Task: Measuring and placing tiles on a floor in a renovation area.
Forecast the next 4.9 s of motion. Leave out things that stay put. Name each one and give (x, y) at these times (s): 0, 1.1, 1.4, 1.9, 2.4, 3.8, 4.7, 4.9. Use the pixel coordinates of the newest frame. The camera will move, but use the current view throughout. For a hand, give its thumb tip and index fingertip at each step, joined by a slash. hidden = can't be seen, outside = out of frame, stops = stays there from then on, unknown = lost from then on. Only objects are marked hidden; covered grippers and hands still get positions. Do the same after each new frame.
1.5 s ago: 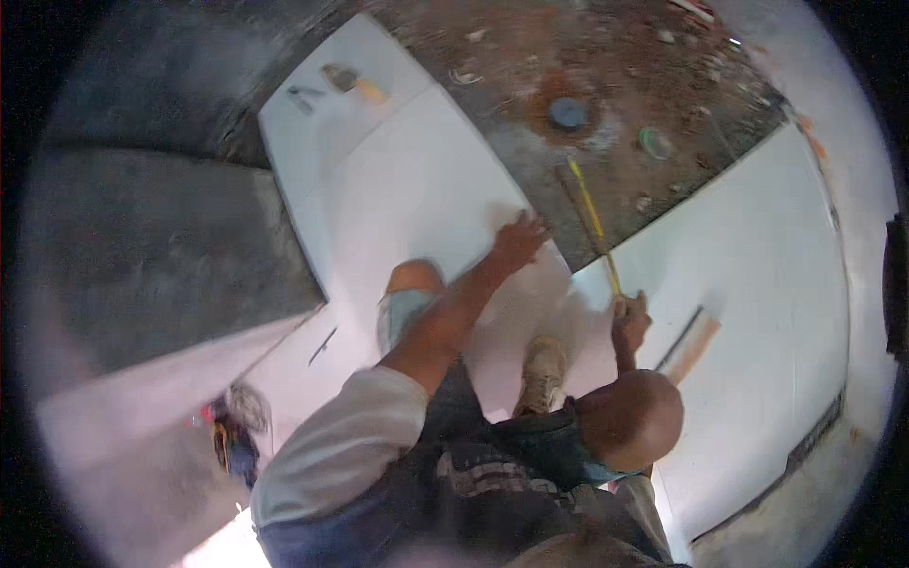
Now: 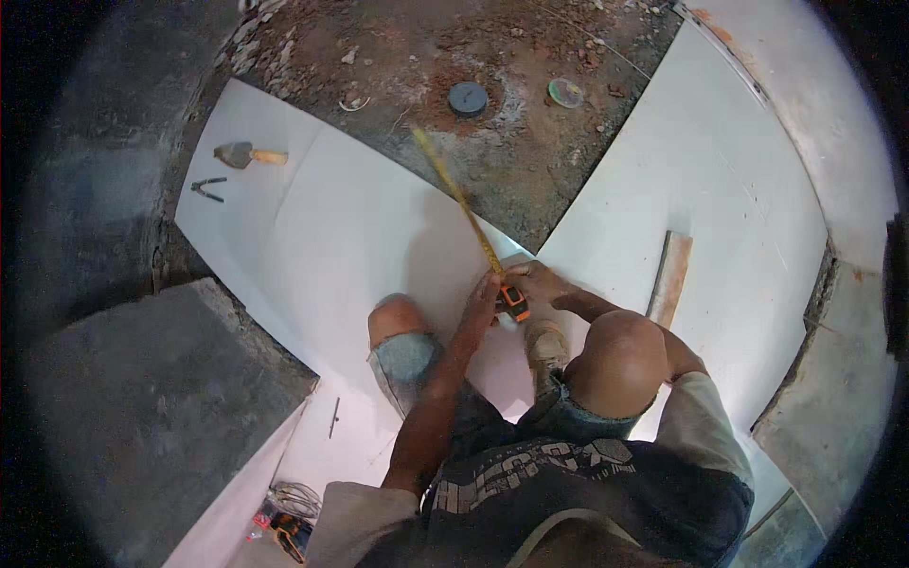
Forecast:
orange and black tape measure with yellow blade: (513, 300) (401, 249) (405, 239) (407, 227) (410, 225) (405, 245) (327, 316) (375, 321)
left hand: (497, 276)/(500, 275) (404, 224)/(403, 224) (404, 228)/(404, 229) (403, 224)/(407, 227) (408, 227)/(407, 228) (402, 234)/(401, 230) (307, 297)/(318, 296) (359, 302)/(367, 306)
right hand: (505, 276)/(502, 284) (591, 240)/(608, 211) (595, 241)/(610, 210) (599, 243)/(610, 206) (599, 243)/(613, 207) (598, 247)/(611, 211) (600, 246)/(610, 213) (605, 240)/(609, 209)

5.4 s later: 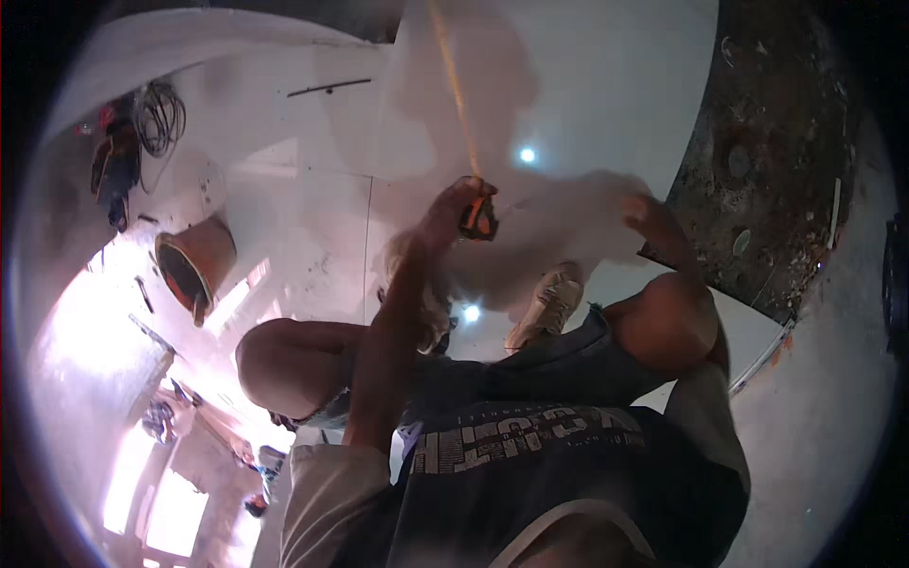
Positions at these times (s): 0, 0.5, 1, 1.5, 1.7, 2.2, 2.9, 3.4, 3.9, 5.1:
orange and black tape measure with yellow blade: (479, 216) (525, 212) (500, 180) (477, 157) (459, 156) (462, 158) (463, 240) (460, 240) (469, 223) (472, 197)
left hand: (477, 172)/(494, 187) (531, 174)/(542, 185) (505, 178)/(506, 175) (476, 154)/(469, 147) (453, 151)/(447, 143) (467, 153)/(456, 156) (463, 216)/(465, 219) (455, 213)/(458, 216) (467, 196)/(478, 200) (464, 164)/(478, 171)
right hand: (625, 218)/(625, 194) (538, 164)/(541, 148) (633, 150)/(620, 158) (607, 198)/(590, 200) (601, 198)/(582, 197) (584, 193)/(571, 177) (601, 90)/(600, 60) (507, 110)/(517, 95) (474, 221)/(471, 213) (481, 185)/(470, 174)

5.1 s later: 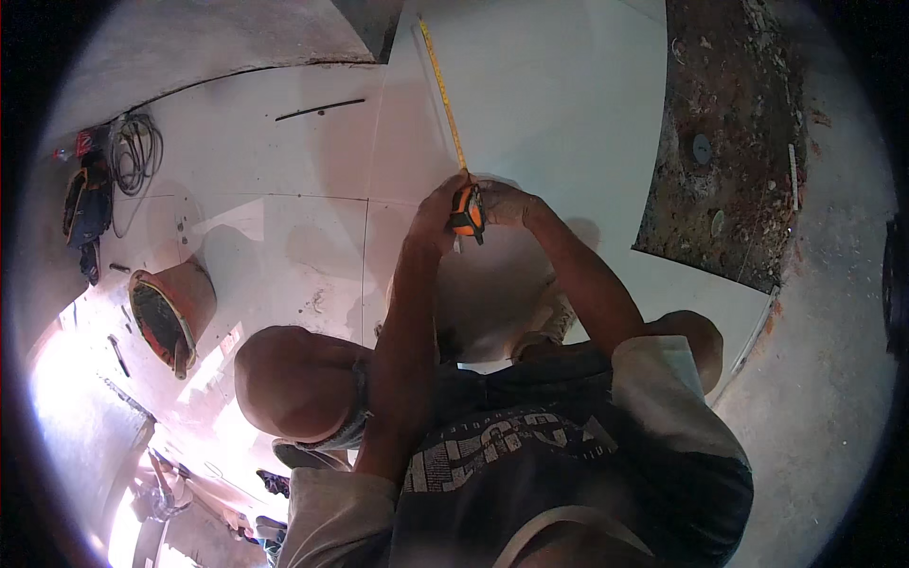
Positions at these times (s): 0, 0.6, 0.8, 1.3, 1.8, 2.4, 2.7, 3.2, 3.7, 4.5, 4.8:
orange and black tape measure with yellow blade: (467, 210) (478, 220) (494, 220) (336, 112) (364, 89) (370, 88) stops
small flat gray rectangular piece: hidden (553, 135) (553, 148) (553, 178) (553, 204) (526, 195) (531, 198) (519, 201) stops
left hand: (462, 172)/(474, 180) (471, 192)/(482, 194) (487, 199)/(497, 199) (336, 120)/(337, 119) (362, 88)/(360, 80) (364, 84)/(365, 73) (364, 86)/(360, 81) (365, 82)/(360, 70) (364, 79)/(358, 77) (357, 82)/(350, 85) (355, 84)/(348, 84)
right hand: (472, 200)/(458, 192) (533, 100)/(531, 99) (512, 117)/(514, 99) (539, 127)/(545, 106) (540, 165)/(540, 153) (522, 165)/(527, 149) (530, 170)/(526, 155) (520, 182)/(521, 159) (521, 180)/(524, 160) (518, 180)/(516, 160) (516, 177)/(516, 159)

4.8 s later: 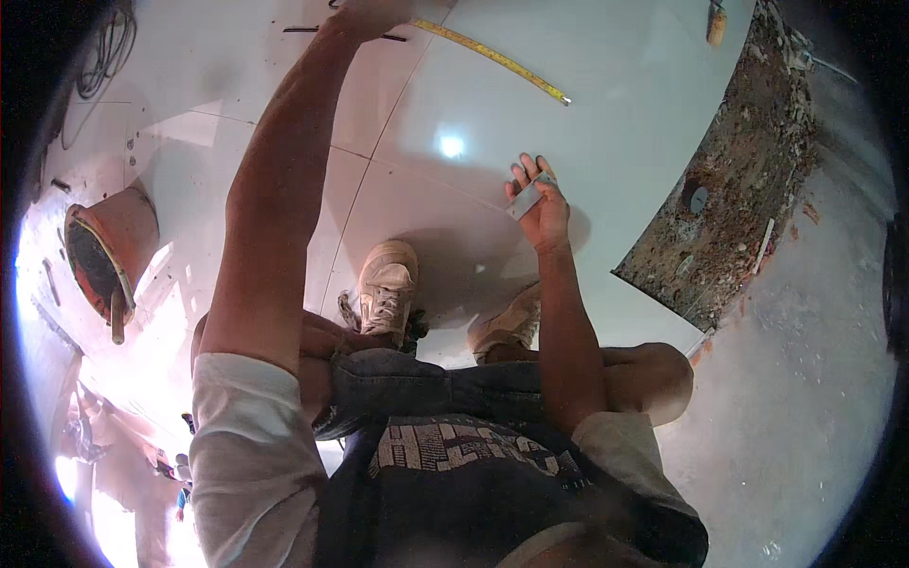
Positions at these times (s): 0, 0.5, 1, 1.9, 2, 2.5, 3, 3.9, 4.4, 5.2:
orange and black tape measure with yellow blade: (411, 20) (394, 12) (393, 9) (390, 5) (388, 5) (388, 5) (385, 4) (379, 8) (374, 9) (465, 239)
small flat gray rectangular piece: (527, 199) (524, 199) (523, 196) (527, 187) (530, 186) (575, 92) (567, 78) (564, 76) (562, 75) (564, 68)
left hand: (392, 14)/(384, 11) (392, 1)/outside outside outside (379, 4)/outside (379, 4)/outside (372, 8)/outside (369, 5)/outside (370, 6)/outside (463, 240)/(460, 240)
right hand: (539, 180)/(539, 157) (538, 179)/(538, 155) (537, 176)/(535, 155) (541, 164)/(539, 148) (544, 157)/(540, 145) (579, 94)/(578, 96) (563, 75)/(571, 82) (562, 77)/(572, 82) (559, 75)/(569, 79) (560, 71)/(568, 64)

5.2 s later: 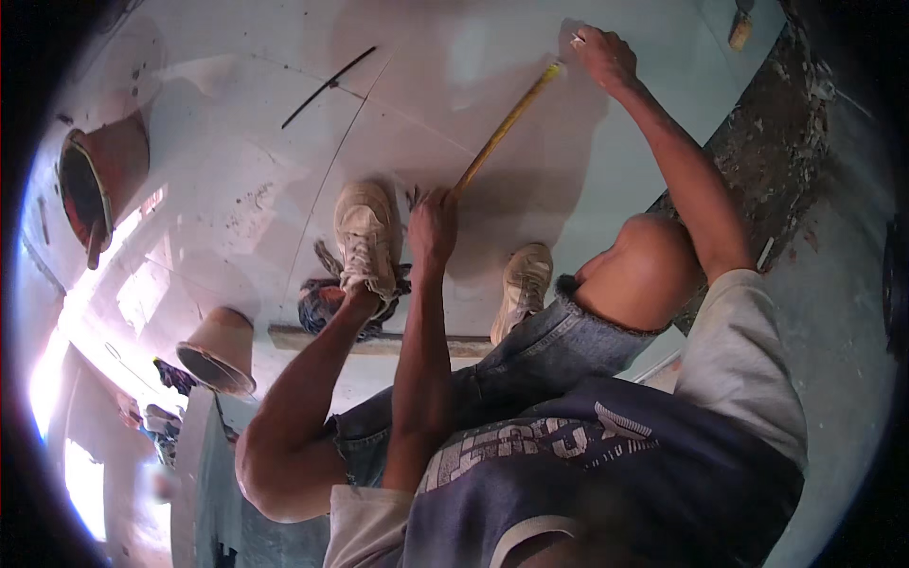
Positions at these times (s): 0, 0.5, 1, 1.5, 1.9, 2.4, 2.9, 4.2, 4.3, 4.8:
orange and black tape measure with yellow blade: (453, 195) (458, 168) (461, 164) (472, 164) (475, 170) (479, 170) (474, 165) (464, 147) stops
left hand: (451, 195)/(448, 195) (454, 169)/(447, 170) (460, 165)/(455, 164) (469, 166)/(467, 171) (473, 172)/(473, 177) (480, 166)/(477, 173) (474, 163)/(472, 170) (463, 149)/(459, 150) stops

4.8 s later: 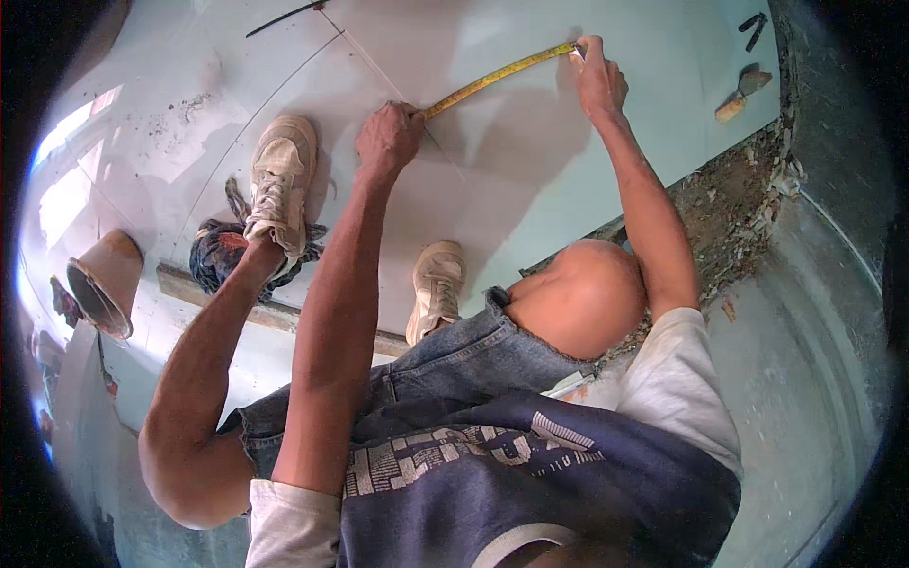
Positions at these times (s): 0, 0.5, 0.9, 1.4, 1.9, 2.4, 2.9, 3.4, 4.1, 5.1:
orange and black tape measure with yellow blade: (422, 115) (418, 120) (405, 127) (389, 144) (394, 139) stops
small flat gray rectangular piece: (579, 53) (576, 55) (576, 54) (578, 54) (579, 55) (582, 57) (578, 56) (584, 61) (599, 60) (597, 57)
left hand: (418, 116)/(415, 116) (419, 119)/(413, 117) (404, 125)/(397, 123) (390, 143)/(385, 143) (389, 140)/(389, 136) stops
right hand: (572, 54)/(582, 41) (574, 56)/(580, 48) (574, 56)/(580, 47) (573, 55)/(579, 46) (573, 56)/(582, 45) (576, 59)/(587, 46) (576, 56)/(585, 46) (577, 59)/(585, 49) (596, 54)/(603, 53) (593, 50)/(598, 47)

